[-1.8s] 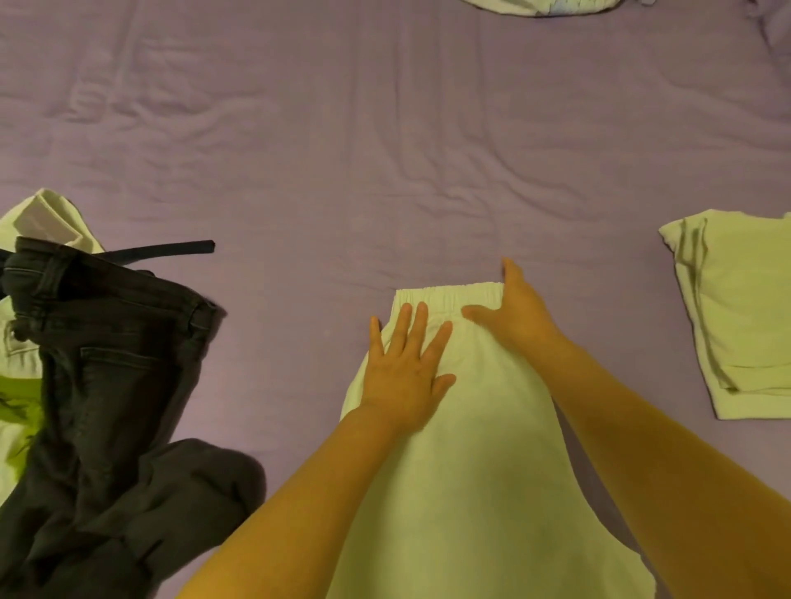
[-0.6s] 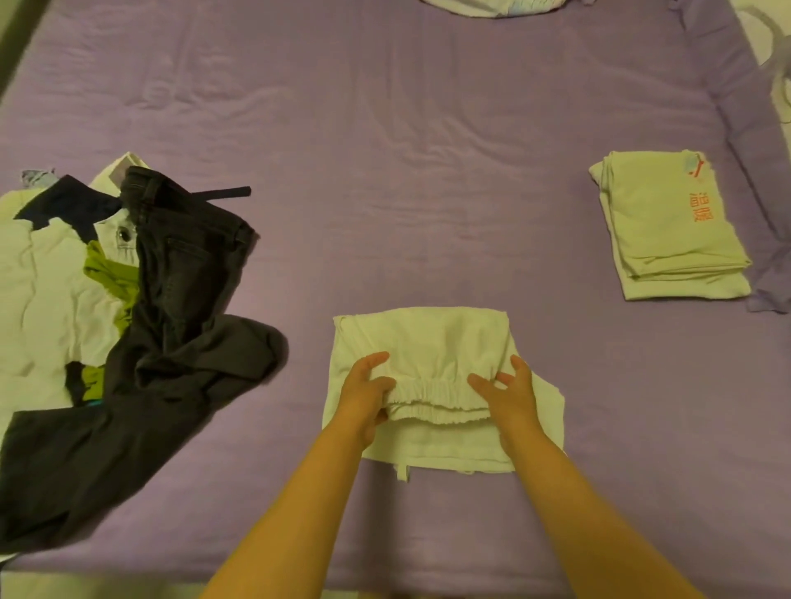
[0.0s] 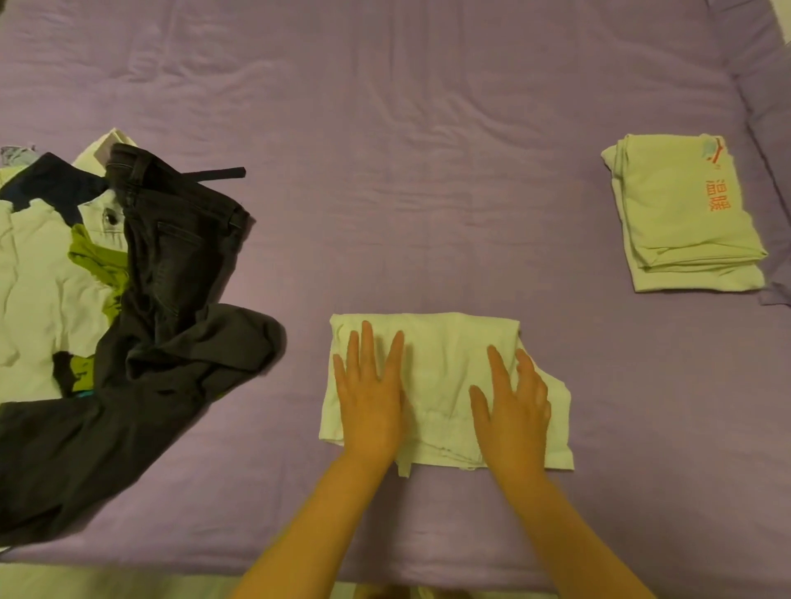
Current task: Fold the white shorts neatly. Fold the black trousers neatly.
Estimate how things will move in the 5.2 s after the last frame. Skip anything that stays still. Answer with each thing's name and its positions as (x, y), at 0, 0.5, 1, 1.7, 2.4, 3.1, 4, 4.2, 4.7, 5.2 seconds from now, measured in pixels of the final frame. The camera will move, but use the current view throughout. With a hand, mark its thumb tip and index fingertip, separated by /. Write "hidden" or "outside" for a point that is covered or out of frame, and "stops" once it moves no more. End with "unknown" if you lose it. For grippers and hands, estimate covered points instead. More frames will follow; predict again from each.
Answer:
white shorts: (442, 389) (432, 381) (435, 371) outside outside outside hidden hidden hidden hidden
left hand: (392, 386)/(394, 336) (414, 371)/(400, 334) (376, 353)/(364, 358) (745, 362)/(735, 354) outside outside/(760, 448) outside outside outside outside
right hand: (472, 381)/(498, 342) (454, 373)/(470, 351) (488, 364)/(498, 368) outside outside outside outside outside outside (55, 342)/(74, 354)

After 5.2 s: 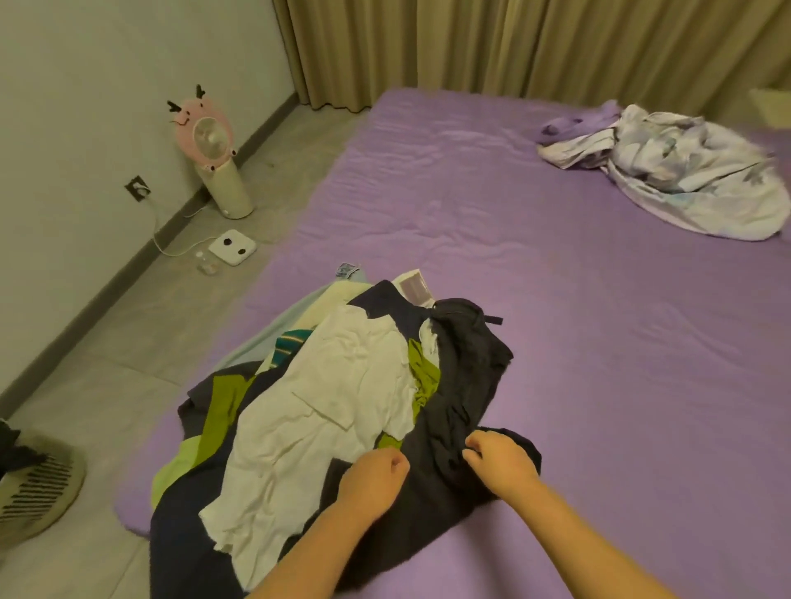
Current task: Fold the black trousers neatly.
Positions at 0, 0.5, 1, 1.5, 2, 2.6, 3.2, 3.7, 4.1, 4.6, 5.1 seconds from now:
black trousers: (445, 432) (451, 429) (458, 410) (506, 374) (553, 360) outside hidden hidden hidden hidden hidden
left hand: (400, 455)/(399, 473) (457, 335)/(453, 324) (468, 321)/(455, 310) (518, 258)/(522, 257) (754, 72)/(739, 75) unknown
right hand: (465, 444)/(469, 455) (475, 329)/(485, 319) (479, 315)/(473, 315) (552, 240)/(553, 229) outside unknown

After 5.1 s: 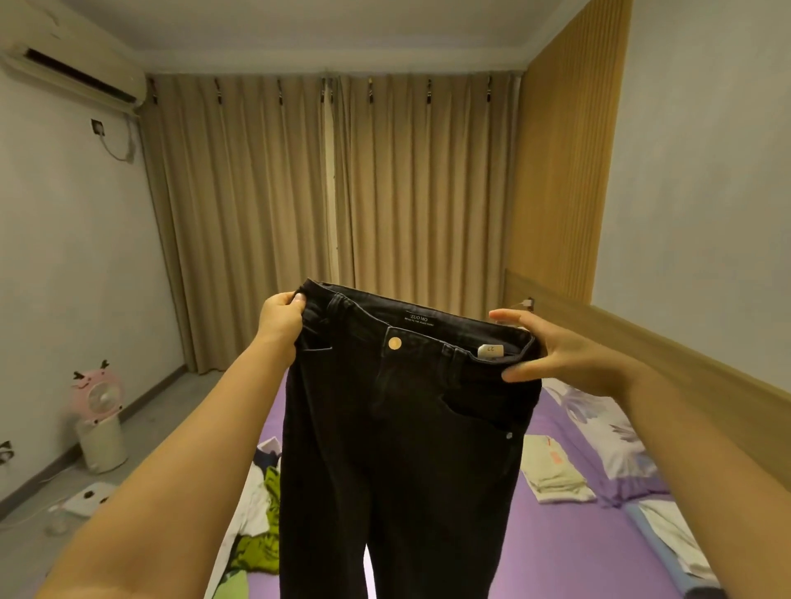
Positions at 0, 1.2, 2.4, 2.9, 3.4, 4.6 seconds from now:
black trousers: (402, 451) (418, 465) (417, 414) (383, 388) (370, 419) (369, 450)
left hand: (301, 296)/(314, 297) (315, 294)/(317, 295) (411, 275)/(399, 268) (330, 230)/(345, 231) (380, 248)/(375, 250) (421, 281)/(352, 293)
right hand: (498, 374)/(484, 320) (536, 285)/(520, 295) (426, 302)/(418, 263) (411, 341)/(419, 317) (353, 332)/(360, 315) (420, 406)/(420, 413)

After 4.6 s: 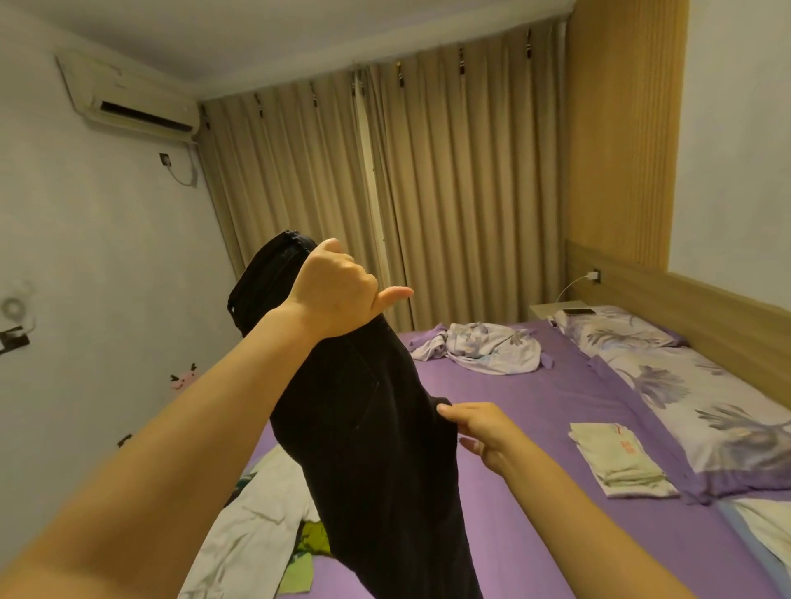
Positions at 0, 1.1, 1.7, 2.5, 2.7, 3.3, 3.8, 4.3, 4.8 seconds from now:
black trousers: (377, 457) (568, 439) (468, 487) (414, 521) (416, 527) (446, 554) (491, 559) (509, 550) (546, 550)
left hand: (410, 284)/(346, 302) (506, 352)/(447, 339) (414, 430)/(379, 429) (365, 489)/(340, 499) (360, 496)/(344, 501) (421, 515)/(413, 494) (485, 518)/(487, 510) (519, 512)/(517, 507) (582, 512)/(592, 509)
right hand: (437, 408)/(437, 415) (609, 346)/(604, 336) (474, 426)/(473, 429) (418, 482)/(416, 487) (414, 483)/(413, 488) (450, 514)/(456, 509) (521, 528)/(530, 528) (575, 512)/(580, 505) (618, 511)/(622, 504)

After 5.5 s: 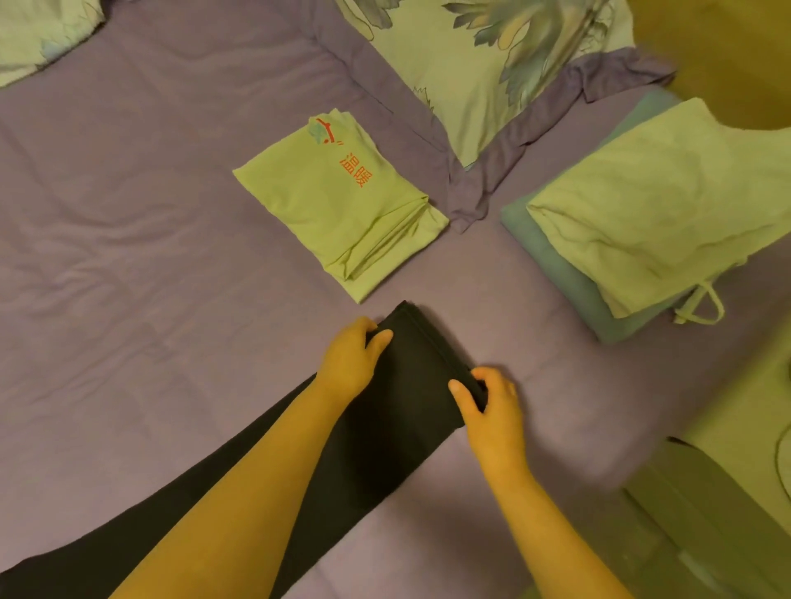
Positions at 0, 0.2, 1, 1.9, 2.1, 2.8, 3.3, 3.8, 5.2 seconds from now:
black trousers: (334, 463) (338, 464) (267, 503) (165, 584) (165, 584) outside outside (215, 561) (289, 490)
left hand: (386, 330)/(376, 332) (395, 330)/(387, 332) (375, 414)/(365, 376) outside outside outside outside outside (211, 578)/(178, 533)
right hand: (451, 382)/(462, 377) (442, 384)/(449, 379) (483, 360)/(505, 332) outside/(195, 575) outside outside outside (182, 578)/(196, 532) (218, 542)/(226, 478)

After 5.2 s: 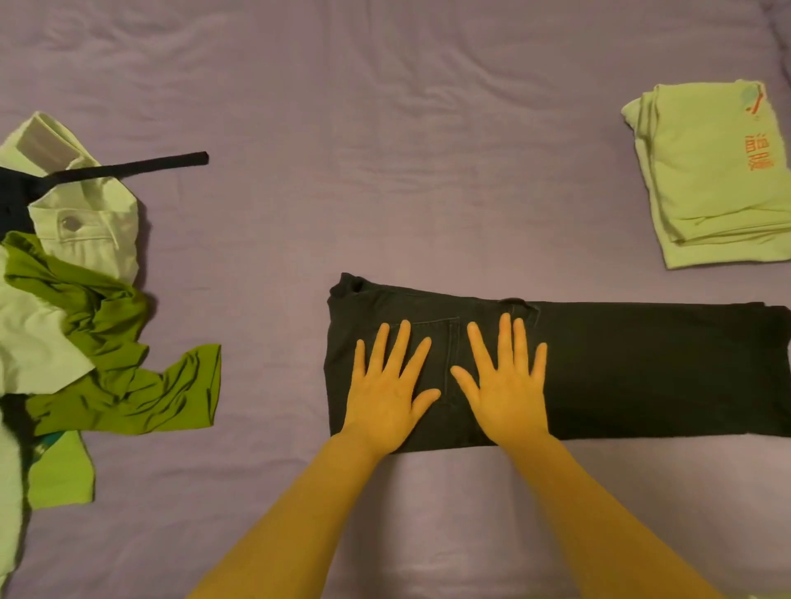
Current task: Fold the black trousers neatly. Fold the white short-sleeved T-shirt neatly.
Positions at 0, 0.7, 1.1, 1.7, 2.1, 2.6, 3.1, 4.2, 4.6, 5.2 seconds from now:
black trousers: (544, 371) (542, 390) (634, 375) (664, 361) (656, 360) (686, 379) outside outside outside hidden
left hand: (437, 388)/(421, 339) (376, 324)/(413, 317) (628, 361)/(627, 327) (656, 376)/(635, 322) (656, 365)/(613, 315) (623, 343)/(604, 364) outside outside outside/(756, 589) outside
right hand: (457, 367)/(478, 327) (371, 378)/(404, 318) (677, 380)/(679, 353) (768, 365)/(777, 345) (737, 364)/outside outside outside outside outside outside

